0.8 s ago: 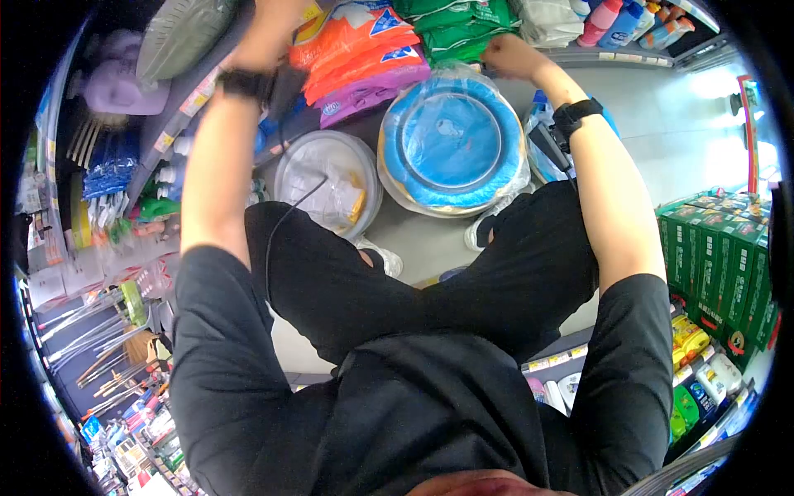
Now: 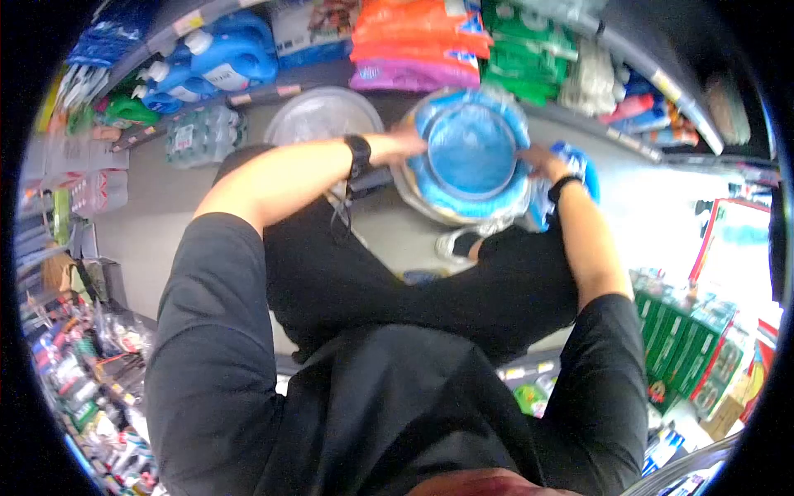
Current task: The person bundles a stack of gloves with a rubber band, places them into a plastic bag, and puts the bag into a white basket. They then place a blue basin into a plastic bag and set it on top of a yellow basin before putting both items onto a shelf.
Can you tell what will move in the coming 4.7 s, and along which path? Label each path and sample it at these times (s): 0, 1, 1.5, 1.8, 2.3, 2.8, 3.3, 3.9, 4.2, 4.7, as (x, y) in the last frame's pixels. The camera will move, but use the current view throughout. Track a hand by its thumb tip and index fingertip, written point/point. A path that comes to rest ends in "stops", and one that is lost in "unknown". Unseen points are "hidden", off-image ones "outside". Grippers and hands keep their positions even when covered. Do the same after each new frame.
blue basin in a clear plastic bag: (471, 150) (477, 144) (509, 106) (506, 95) outside outside outside outside outside hidden
left hand: (441, 148)/(441, 137) (428, 137)/(413, 137) (436, 59)/(428, 23) (429, 37)/(425, 2) outside outside outside (634, 139)/(650, 118) (454, 363)/(489, 349) (459, 363)/(489, 347)
right hand: (516, 161)/(515, 151) (529, 132)/(525, 128) (592, 98)/(591, 69) (597, 94)/(594, 63) (631, 74)/(605, 61) (629, 77)/(613, 67) (628, 82)/(615, 73) (532, 356)/(524, 358) (479, 375)/(473, 369) (487, 372)/(482, 359)

